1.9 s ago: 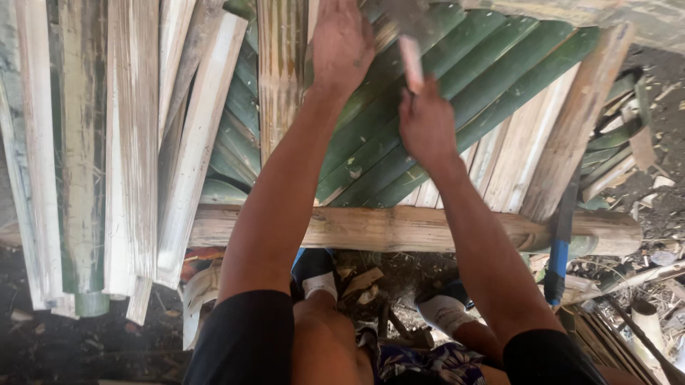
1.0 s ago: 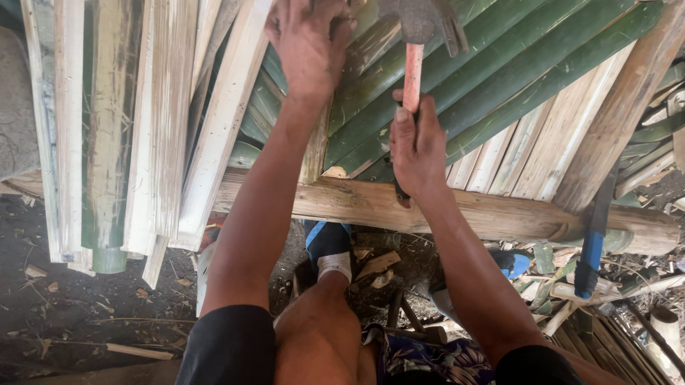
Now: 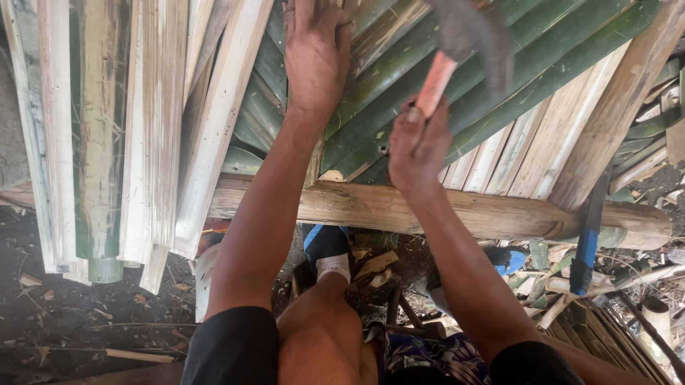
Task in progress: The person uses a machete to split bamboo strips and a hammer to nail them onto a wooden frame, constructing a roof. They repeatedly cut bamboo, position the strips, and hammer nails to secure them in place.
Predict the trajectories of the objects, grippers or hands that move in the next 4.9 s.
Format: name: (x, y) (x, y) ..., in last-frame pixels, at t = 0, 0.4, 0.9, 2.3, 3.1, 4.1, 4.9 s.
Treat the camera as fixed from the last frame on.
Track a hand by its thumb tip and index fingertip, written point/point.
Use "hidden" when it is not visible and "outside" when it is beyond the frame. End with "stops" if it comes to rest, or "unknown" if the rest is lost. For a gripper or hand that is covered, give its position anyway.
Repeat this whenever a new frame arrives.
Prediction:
claw hammer with orange and black handle: (433, 88) (395, 71) (438, 86) (402, 68) (487, 29) (482, 25) (475, 30)
left hand: (344, 24)/(336, 16) (342, 28)/(335, 17) (344, 38)/outside (6, 55)/outside outside outside outside
right hand: (414, 105)/(405, 103) (389, 97)/(383, 104) (413, 103)/(401, 104) (379, 102)/(379, 104) (484, 50)/(497, 47) (475, 39)/(493, 26) (470, 52)/(489, 45)

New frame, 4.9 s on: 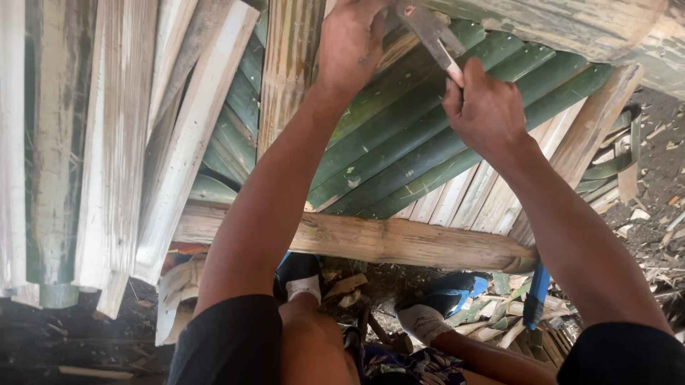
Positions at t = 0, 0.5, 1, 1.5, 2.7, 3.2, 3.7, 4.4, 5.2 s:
claw hammer with orange and black handle: (454, 68) (474, 83) (455, 71) (468, 139) (462, 162) stops
machete with blue handle: (538, 284) (538, 284) (538, 284) (538, 284) (538, 284) (582, 236) outside (636, 309) (602, 272)
short tan bamboo piece: (628, 182) (628, 182) (628, 182) (628, 182) (431, 68) (398, 86) (467, 199) (482, 189) (466, 198)
left hand: (377, 16)/(390, 1) (370, 5)/outside (358, 10)/outside (419, 61)/(424, 40) (439, 125)/(457, 99) (409, 152)/(422, 132) (507, 230)/(498, 228) (498, 238)/(492, 233) (502, 234)/(493, 230)
right hand: (449, 90)/(466, 85) (459, 95)/(468, 66) (454, 97)/(460, 76) (491, 166)/(510, 156) (546, 175)/(577, 158) (533, 265)/(548, 249) (602, 353)/(618, 353) (544, 292)/(558, 292) (525, 282)/(539, 282)

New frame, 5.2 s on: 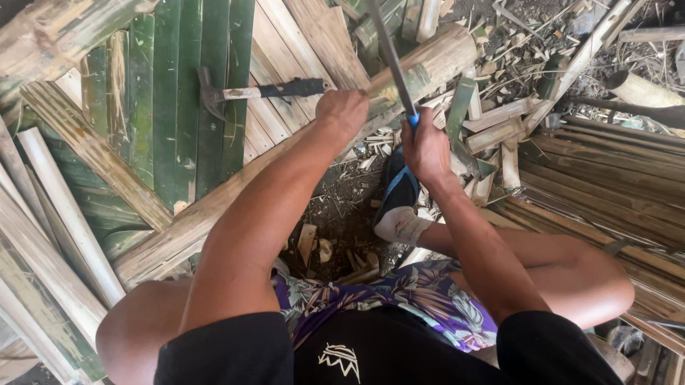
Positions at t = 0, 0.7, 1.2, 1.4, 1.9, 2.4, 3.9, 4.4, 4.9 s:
machete with blue handle: (394, 64) (371, 70) (369, 66) (401, 58) (417, 57) (395, 73) (29, 153) (36, 152) (205, 167)
short tan bamboo piece: (371, 93) (367, 80) (369, 86) (378, 98) (383, 69) (136, 129) hidden hidden hidden
left hand: (347, 106)/(343, 109) (361, 108)/(355, 103) (356, 110)/(348, 111) (355, 105)/(355, 105) (356, 100)/(355, 103) (138, 147)/(124, 109) (26, 123)/(19, 96) (38, 113)/(36, 104) unknown
right hand: (405, 124)/(419, 112) (396, 124)/(409, 116) (396, 127)/(408, 118) (407, 126)/(422, 113) (409, 125)/(422, 114) (398, 138)/(418, 126) (104, 195)/(67, 146) (117, 200)/(80, 155) (249, 228)/(247, 184)

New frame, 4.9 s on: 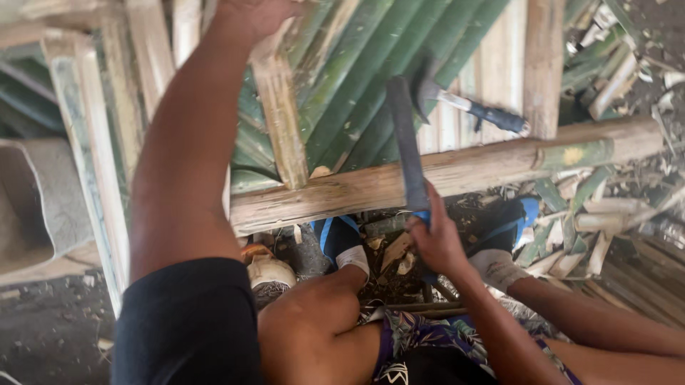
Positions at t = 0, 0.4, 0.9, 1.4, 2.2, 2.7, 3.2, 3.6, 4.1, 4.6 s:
machete with blue handle: (408, 150) (517, 184) (526, 188) (532, 199) (612, 183) (571, 147) (585, 141) (558, 154) (563, 165) (574, 150)
short tan bamboo piece: hidden hidden hidden (269, 68) (498, 178) (538, 170) (549, 159) (542, 153) (555, 161) (552, 163)
right hand: (414, 220)/(429, 180) (503, 247)/(519, 217) (504, 248)/(521, 223) (506, 246)/(519, 225) (563, 245)/(568, 242) (551, 213)/(567, 203) (574, 207)/(593, 196) (552, 200)/(562, 196) (565, 205)/(578, 202) (567, 207)/(585, 200)

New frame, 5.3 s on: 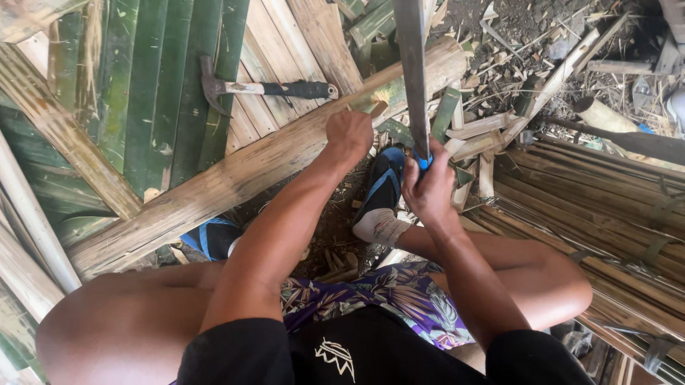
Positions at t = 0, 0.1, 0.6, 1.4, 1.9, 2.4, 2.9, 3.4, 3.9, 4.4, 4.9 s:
claw hammer with orange and black handle: (263, 89) (263, 89) (263, 89) (263, 89) (263, 89) (263, 89) (263, 89) (263, 89) (263, 89) (263, 89) (231, 98)
machete with blue handle: (414, 80) (387, 80) (368, 84) (445, 72) (407, 86) (416, 85) (365, 76) (366, 73) (375, 76) (355, 82) (355, 82)
short tan bamboo piece: (376, 110) (375, 110) (366, 107) (368, 109) (366, 112) (368, 113) (363, 105) (361, 111) (347, 115) outside outside
left hand: (359, 130)/(359, 135) (360, 129)/(360, 134) (363, 127)/(362, 128) (362, 128)/(362, 131) (359, 127)/(359, 132) (359, 130)/(357, 134) (356, 130)/(354, 133) (356, 125)/(354, 129) (329, 129)/(332, 122) outside outside
right hand: (410, 154)/(424, 140) (399, 148)/(412, 135) (394, 143)/(402, 136) (419, 145)/(434, 135) (398, 154)/(413, 138) (396, 147)/(409, 137) (383, 141)/(395, 128) (382, 137)/(394, 126) (388, 137)/(402, 127) (334, 121)/(332, 95) (230, 109)/(228, 86)

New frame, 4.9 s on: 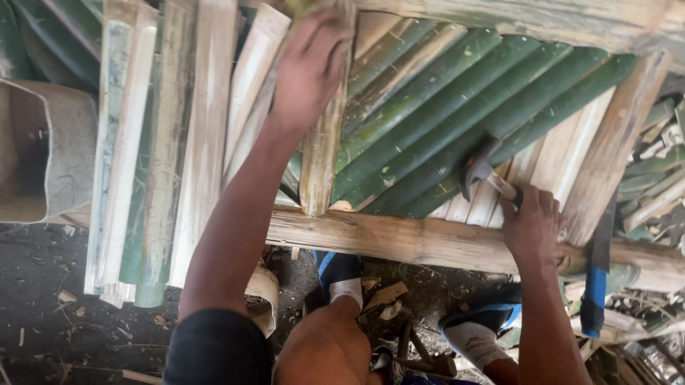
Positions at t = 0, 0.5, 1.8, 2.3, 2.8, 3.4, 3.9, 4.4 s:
claw hammer with orange and black handle: (505, 188) (378, 156) (447, 126) (476, 122) (445, 94) (441, 72) (428, 73) (486, 119)
left hand: (334, 51)/(337, 35) (25, 132)/(26, 119) (374, 130)/(377, 124) (363, 38)/(358, 27) (384, 16)/(374, 3) (377, 31)/(371, 4) (372, 37)/(366, 5) (377, 52)/(382, 31)
right hand: (504, 200)/(520, 185) (370, 166)/(369, 169) (421, 142)/(423, 146) (452, 140)/(454, 134) (436, 116)/(438, 104) (434, 105)/(437, 101) (425, 102)/(436, 99) (471, 142)/(468, 146)

